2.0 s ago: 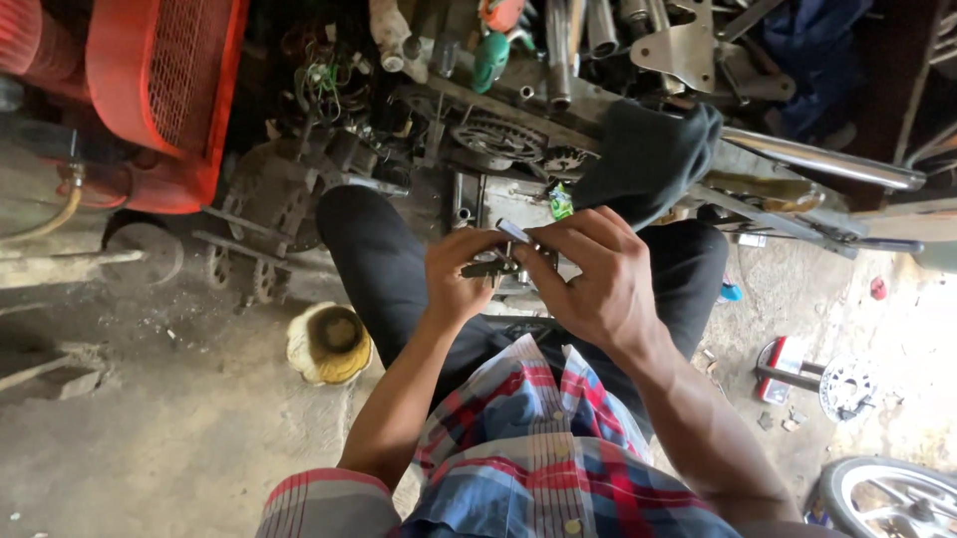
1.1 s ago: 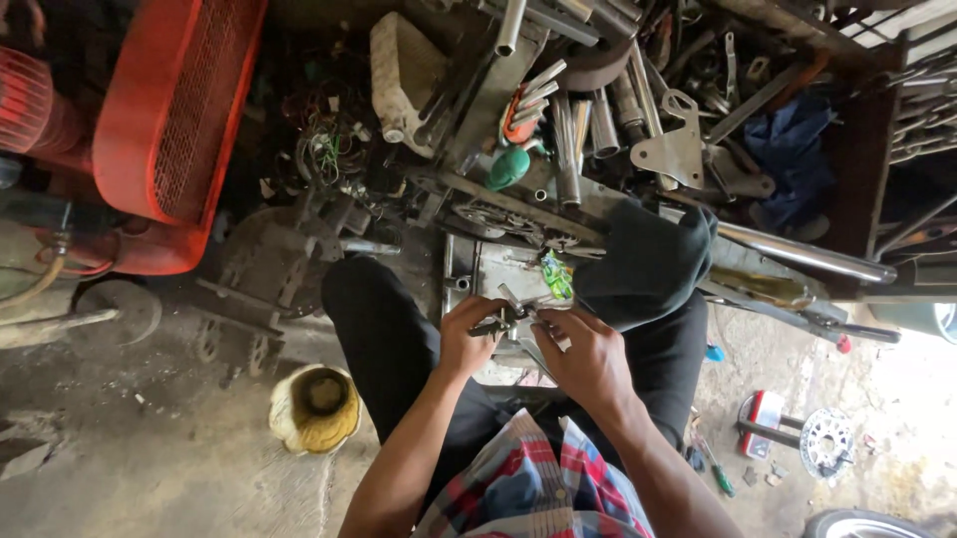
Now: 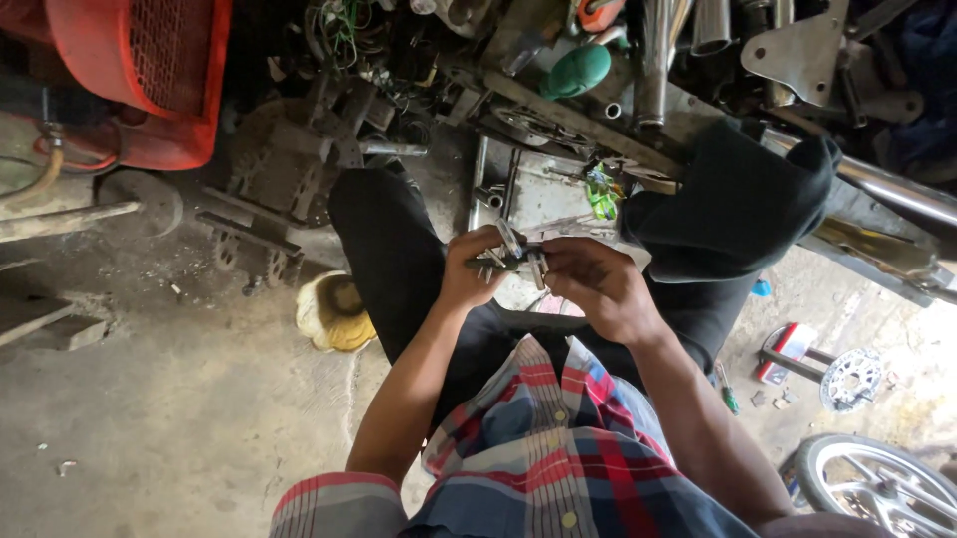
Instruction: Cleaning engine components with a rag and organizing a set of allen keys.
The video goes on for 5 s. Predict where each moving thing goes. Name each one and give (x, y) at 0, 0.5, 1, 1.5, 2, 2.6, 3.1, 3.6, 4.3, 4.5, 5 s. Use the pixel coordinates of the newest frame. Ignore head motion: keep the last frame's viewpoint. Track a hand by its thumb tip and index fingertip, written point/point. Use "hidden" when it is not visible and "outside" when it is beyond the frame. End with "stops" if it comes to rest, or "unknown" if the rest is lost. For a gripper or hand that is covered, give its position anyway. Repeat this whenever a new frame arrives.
allen key set in dark grey holder: (505, 259) (507, 266) (511, 270) (512, 269) (516, 260) (501, 245) (494, 236) (496, 219) (486, 208) stops
large silver allen key: (613, 36) (613, 36) (613, 36) (613, 36) (613, 36) (613, 36) (570, 25) (564, 141) (557, 266) (549, 257) (541, 242)
left hand: (520, 258)/(519, 241) (517, 261)/(526, 244) (527, 269)/(527, 250) (536, 269)/(530, 249) (536, 277)/(532, 252) (524, 260)/(518, 243) (520, 251)/(509, 238) (515, 234)/(504, 219) (491, 219)/(494, 206) (494, 218)/(495, 210) (501, 222)/(502, 215)
right hand: (555, 280)/(549, 248) (572, 285)/(568, 271) (572, 271)/(565, 255) (562, 273)/(567, 263) (588, 267)/(593, 256) (593, 270)/(592, 243) (573, 40)/(587, 6) unknown

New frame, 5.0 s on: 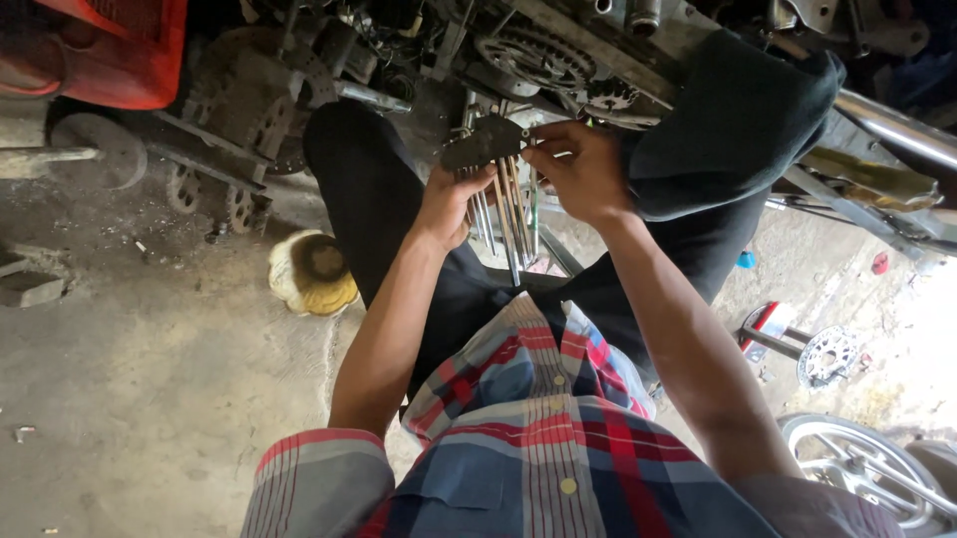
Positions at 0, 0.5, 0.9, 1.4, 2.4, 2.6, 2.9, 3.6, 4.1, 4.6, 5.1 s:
large silver allen key: (535, 194) (539, 188) (539, 177) stops
right hand: (529, 152)/(535, 136) (535, 143)/(535, 137) (535, 142)/(529, 130) (538, 133)/(530, 127) (537, 132)/(531, 125) (536, 132)/(530, 128) (534, 133)/(529, 128) (533, 133)/(528, 127) (534, 133)/(528, 128) (539, 131)/(532, 126) (546, 128)/(538, 123)

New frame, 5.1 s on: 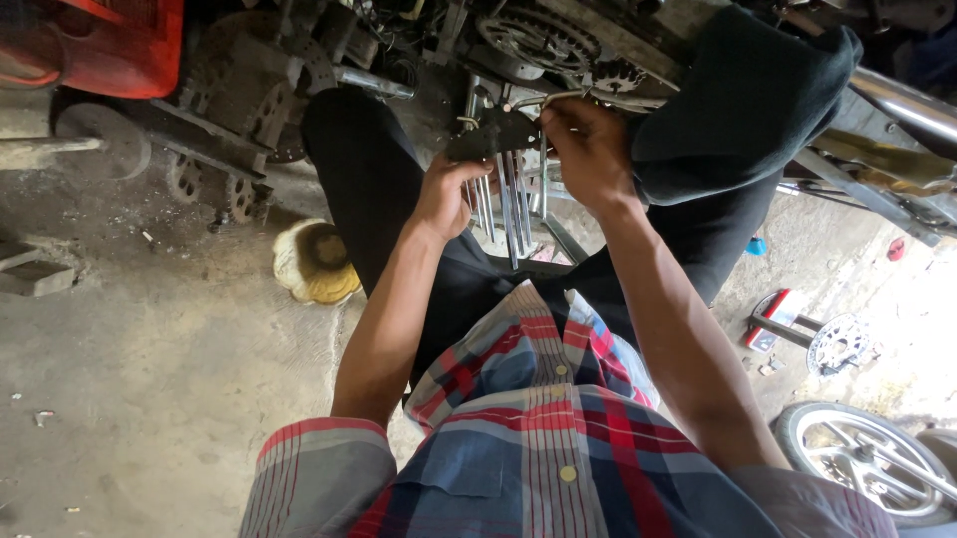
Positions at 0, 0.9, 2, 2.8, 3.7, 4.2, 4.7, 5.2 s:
allen key set in dark grey holder: (495, 145) (498, 141) (495, 138) (488, 139) (490, 138) (485, 161) (486, 170) (475, 144)
large silver allen key: (543, 158) (545, 157) (554, 181) (500, 199) (540, 201) (530, 208) (534, 191) (686, 206)
left hand: (485, 170)/(489, 162) (485, 162)/(495, 152) (482, 161)/(491, 147) (484, 163)/(492, 142) (478, 164)/(478, 138) (481, 187)/(488, 188) (481, 201)/(484, 184) (476, 157)/(472, 130)
right hand: (549, 115)/(541, 110) (550, 114)/(543, 109) (552, 146)/(550, 137) (493, 155)/(500, 140) (546, 181)/(547, 162) (539, 181)/(529, 172) (527, 203)/(524, 204) (697, 202)/(667, 197)

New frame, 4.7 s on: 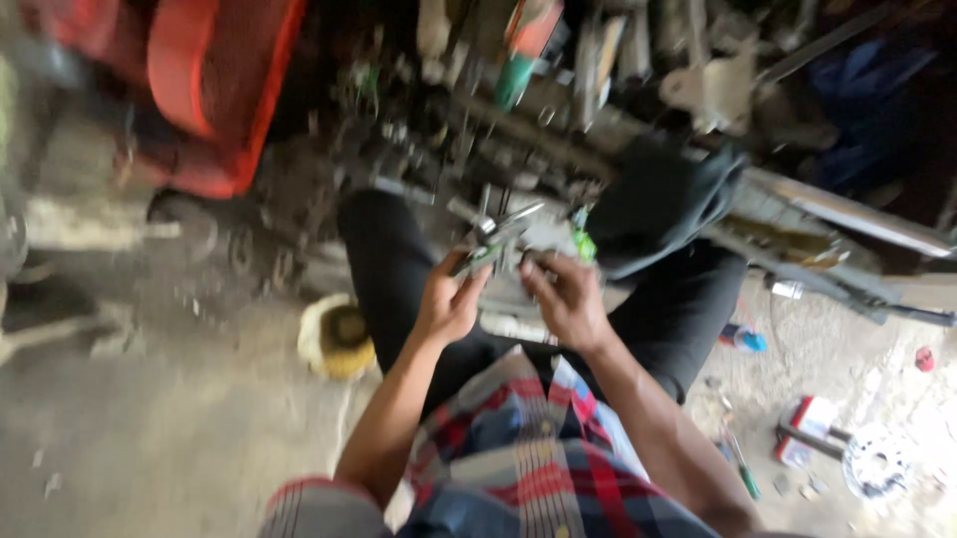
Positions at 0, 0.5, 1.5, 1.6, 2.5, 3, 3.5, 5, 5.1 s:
allen key set in dark grey holder: (493, 244) (486, 224) (502, 215) (503, 214) (506, 220) (504, 222) (501, 227) stops
large silver allen key: (532, 260) (645, 264) outside outside (697, 47) (721, 57) (717, 38) outside outside
allen key set in orange holder: (532, 27) (532, 27) outside outside (609, 30) (612, 39) (606, 34) outside outside
left hand: (489, 268)/(491, 254) (487, 235)/(484, 214) (506, 229)/(505, 210) (504, 231)/(503, 209) (510, 234)/(508, 211) (508, 235)/(509, 214) (507, 241)/(507, 222) (501, 244)/(502, 230) (499, 244)/(500, 229)
right hand: (526, 270)/(524, 271) (644, 260)/(622, 256) (577, 4)/(587, 3) (589, 3)/outside (639, 72)/(647, 48) (672, 84)/(666, 72) (659, 80)/(651, 71) outside outside

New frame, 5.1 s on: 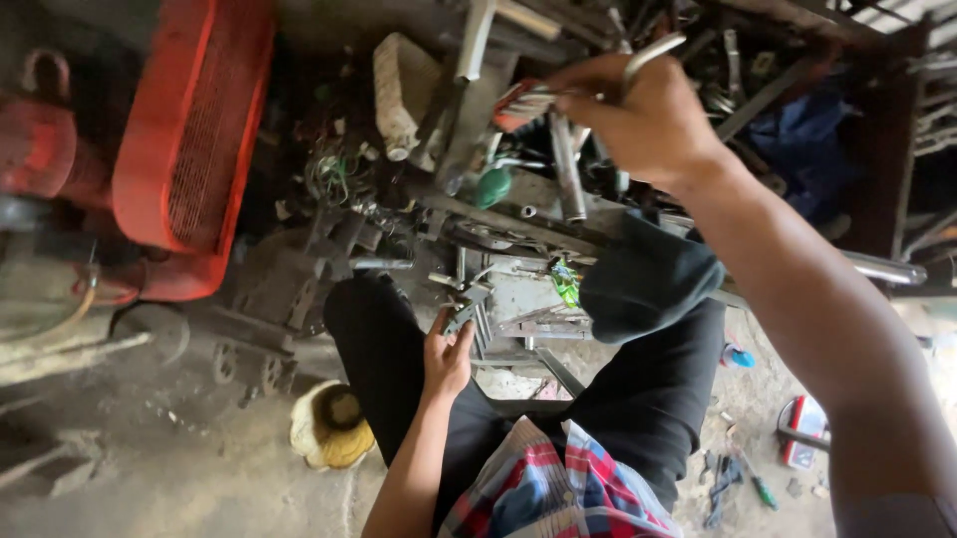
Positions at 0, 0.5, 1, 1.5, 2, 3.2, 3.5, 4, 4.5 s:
allen key set in dark grey holder: (465, 309) (462, 308) (459, 308) (458, 306) (428, 336) (741, 243) (583, 338) (525, 367) (476, 364)
large silver allen key: (630, 72) (611, 79) (541, 110) (561, 136) stops
allen key set in orange holder: (522, 105) (511, 110) (494, 156) (503, 135) stops
left hand: (471, 323)/(469, 307) (465, 323)/(462, 305) (464, 324)/(458, 303) (464, 324)/(461, 305) (432, 359)/(428, 333) (761, 321)/(643, 204) (630, 322)/(539, 229) (569, 378)/(520, 304) (513, 375)/(463, 308)
right hand: (563, 104)/(554, 89) (542, 115)/(520, 96) (515, 139)/(482, 138) (567, 154)/(539, 121) (581, 290)/(562, 239) (759, 329)/(765, 315) (661, 412)/(689, 369) (774, 272)/(740, 252) (646, 283)/(612, 260)

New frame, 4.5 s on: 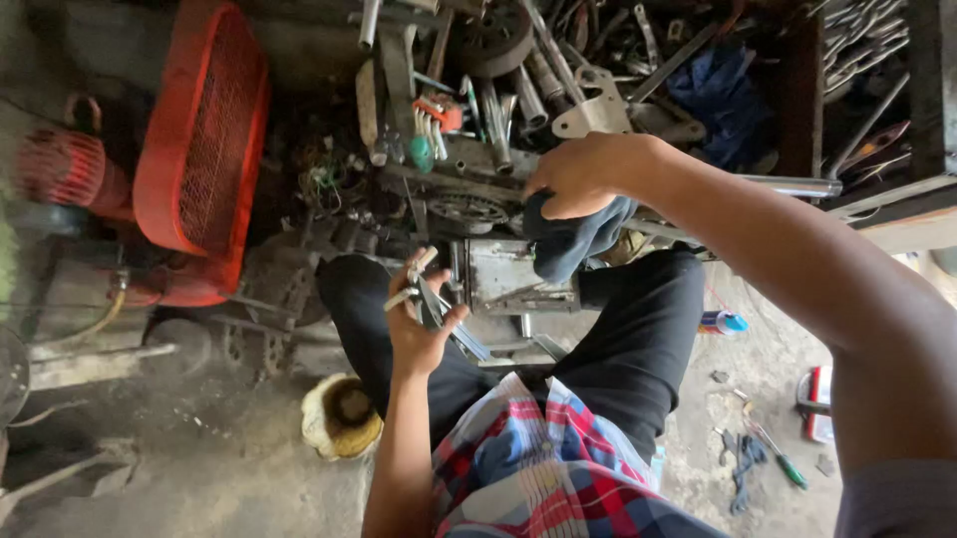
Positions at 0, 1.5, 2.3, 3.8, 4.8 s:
allen key set in dark grey holder: (432, 305) (378, 312) (452, 292) (480, 279) (485, 306)
dark grey-green rag: (574, 232) (438, 285) (467, 289) (485, 276) (483, 285)
left hand: (464, 311)/(418, 261) (410, 315)/(358, 270) (474, 326)/(433, 236) (487, 285)/(484, 278) (484, 310)/(482, 299)
right hand: (549, 212)/(531, 205) (474, 310)/(468, 306) (466, 310)/(455, 300) (496, 275)/(487, 267) (494, 275)/(485, 290)

